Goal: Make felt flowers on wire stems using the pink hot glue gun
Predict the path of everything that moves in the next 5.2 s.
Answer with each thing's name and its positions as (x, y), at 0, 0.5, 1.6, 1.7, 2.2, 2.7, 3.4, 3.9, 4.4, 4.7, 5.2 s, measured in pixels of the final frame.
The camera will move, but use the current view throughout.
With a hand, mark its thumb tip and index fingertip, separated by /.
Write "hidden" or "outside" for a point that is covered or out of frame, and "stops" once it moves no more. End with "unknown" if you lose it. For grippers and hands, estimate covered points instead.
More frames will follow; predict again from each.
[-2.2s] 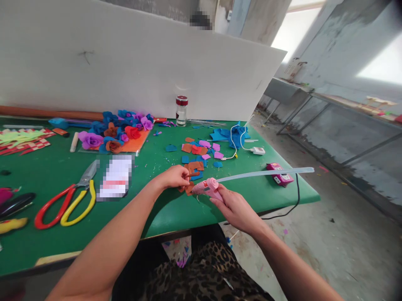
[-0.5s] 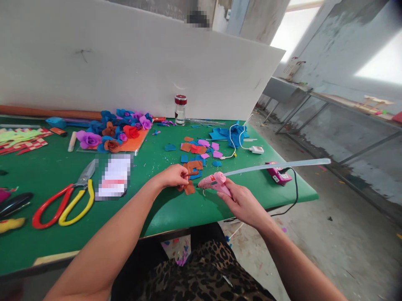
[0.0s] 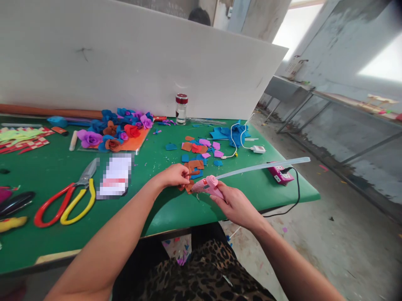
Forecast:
pink hot glue gun: (209, 185) (212, 184) (215, 183) (217, 183) (217, 183) (211, 184) (211, 183) (215, 183) (226, 168) (221, 169) (224, 168)
brown felt bud on wire stem: hidden hidden hidden hidden hidden hidden hidden hidden (182, 158) (169, 147) (175, 138)
brown felt petal: (189, 188) (189, 188) (189, 188) (189, 188) (189, 188) (189, 188) (189, 188) (189, 188) (187, 177) (181, 164) (187, 140)
brown felt petal: hidden hidden hidden hidden hidden hidden hidden hidden (178, 178) (169, 167) (167, 170)
left hand: (189, 184)/(186, 182) (190, 185)/(185, 182) (189, 185)/(186, 182) (189, 185)/(186, 182) (189, 184)/(187, 182) (190, 185)/(188, 183) (190, 185)/(187, 183) (190, 185)/(187, 183) (188, 172)/(184, 174) (179, 160)/(175, 163) (177, 150)/(176, 151)
right hand: (213, 196)/(210, 191) (216, 195)/(211, 186) (219, 194)/(215, 185) (220, 194)/(217, 189) (218, 193)/(218, 196) (214, 195)/(212, 191) (215, 195)/(211, 189) (219, 194)/(215, 186) (228, 172)/(229, 178) (215, 161)/(219, 161) (192, 142)/(192, 144)

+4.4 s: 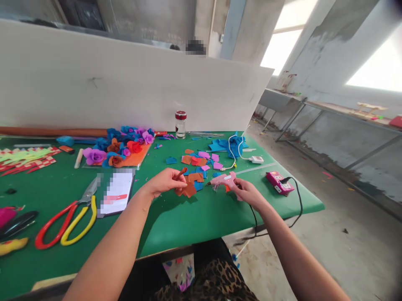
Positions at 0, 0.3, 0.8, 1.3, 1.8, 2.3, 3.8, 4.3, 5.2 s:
brown felt bud on wire stem: (183, 172) (171, 163) (176, 153) (181, 160) (182, 143) (180, 149) (186, 154) (185, 154) (181, 152)
brown felt petal: (188, 191) (182, 179) (187, 155) (188, 156) (192, 153) (190, 152) (190, 154) (189, 154) (185, 152)
brown felt petal: (179, 192) (170, 182) (169, 184) (168, 186) stops
left hand: (189, 186)/(185, 188) (180, 174)/(176, 177) (178, 165)/(177, 165) (182, 165)/(178, 168) (185, 153)/(181, 156) (182, 159)/(178, 160) (190, 165)/(186, 166) (190, 165)/(186, 167) (187, 164)/(182, 165)
right hand: (228, 185)/(230, 190) (215, 174)/(219, 173) (192, 156)/(192, 158) (199, 152)/(198, 155) (197, 152)/(194, 155) (194, 153)/(190, 155) (192, 155)/(189, 158) (192, 155)/(189, 157) (183, 160)/(183, 162)

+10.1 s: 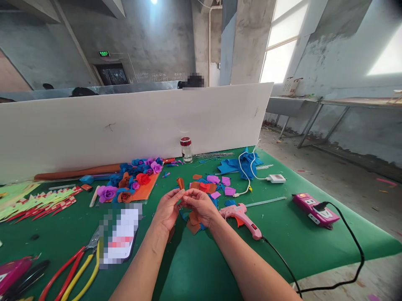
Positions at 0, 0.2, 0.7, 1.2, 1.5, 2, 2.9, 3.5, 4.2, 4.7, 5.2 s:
brown felt bud on wire stem: (181, 183) (180, 183) (182, 182) (183, 185) (185, 188) (187, 190) (188, 191) (188, 192) (190, 187) stops
left hand: (185, 192)/(183, 191) (185, 192)/(184, 192) (184, 190)/(187, 189) (186, 191)/(184, 191) (184, 192)/(180, 192) (188, 193)/(186, 190) (188, 194)/(190, 194) (187, 194)/(188, 194) (189, 194)/(190, 194) (189, 193)/(189, 194) (191, 195)/(190, 197)
right hand: (183, 197)/(184, 195) (182, 199)/(184, 195) (185, 196)/(187, 193) (188, 190)/(190, 189) (191, 186)/(191, 187) (185, 193)/(184, 192) (187, 194)/(185, 193) (188, 194)/(184, 192) (189, 190)/(188, 194) (188, 191)/(187, 190) (189, 192)/(187, 196)

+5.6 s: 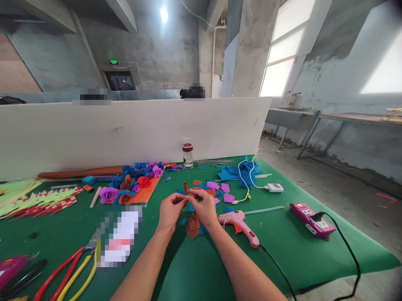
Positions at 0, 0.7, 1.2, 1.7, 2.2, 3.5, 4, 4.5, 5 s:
left hand: (190, 198)/(188, 200) (192, 199)/(190, 200) (187, 198)/(189, 198) (188, 197)/(189, 197) (189, 198)/(190, 198) (188, 198)/(189, 199) (186, 194)/(185, 195) (189, 196)/(187, 189) (185, 192)/(184, 193)

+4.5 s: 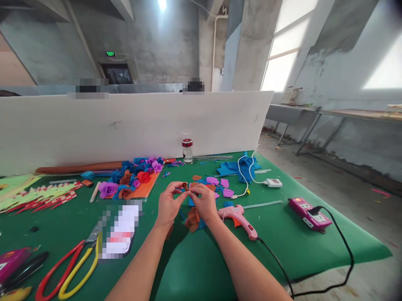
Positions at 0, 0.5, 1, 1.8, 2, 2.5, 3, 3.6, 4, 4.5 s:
brown felt bud on wire stem: (185, 186) (179, 180) (157, 178) (176, 211) (173, 209) (170, 208) (174, 207) (164, 205) (165, 207) (172, 208)
brown felt petal: (170, 232) (170, 232) (170, 232) (170, 232) (170, 232) (170, 232) (175, 228) (189, 231) (190, 234) (189, 235)
left hand: (189, 191)/(186, 184) (184, 186)/(183, 187) (161, 186)/(156, 186) (170, 223)/(171, 224) (166, 220)/(166, 221) (165, 225)/(167, 227) (168, 223)/(170, 224) (164, 217)/(165, 221) (173, 219)/(176, 220) (190, 222)/(188, 223)
right hand: (190, 191)/(186, 192) (185, 194)/(184, 189) (173, 218)/(173, 221) (187, 194)/(183, 197) (190, 191)/(187, 194) (202, 221)/(198, 223) (202, 226)/(197, 230) (193, 228)/(194, 231) (194, 230)/(196, 232) (192, 231)/(194, 235)

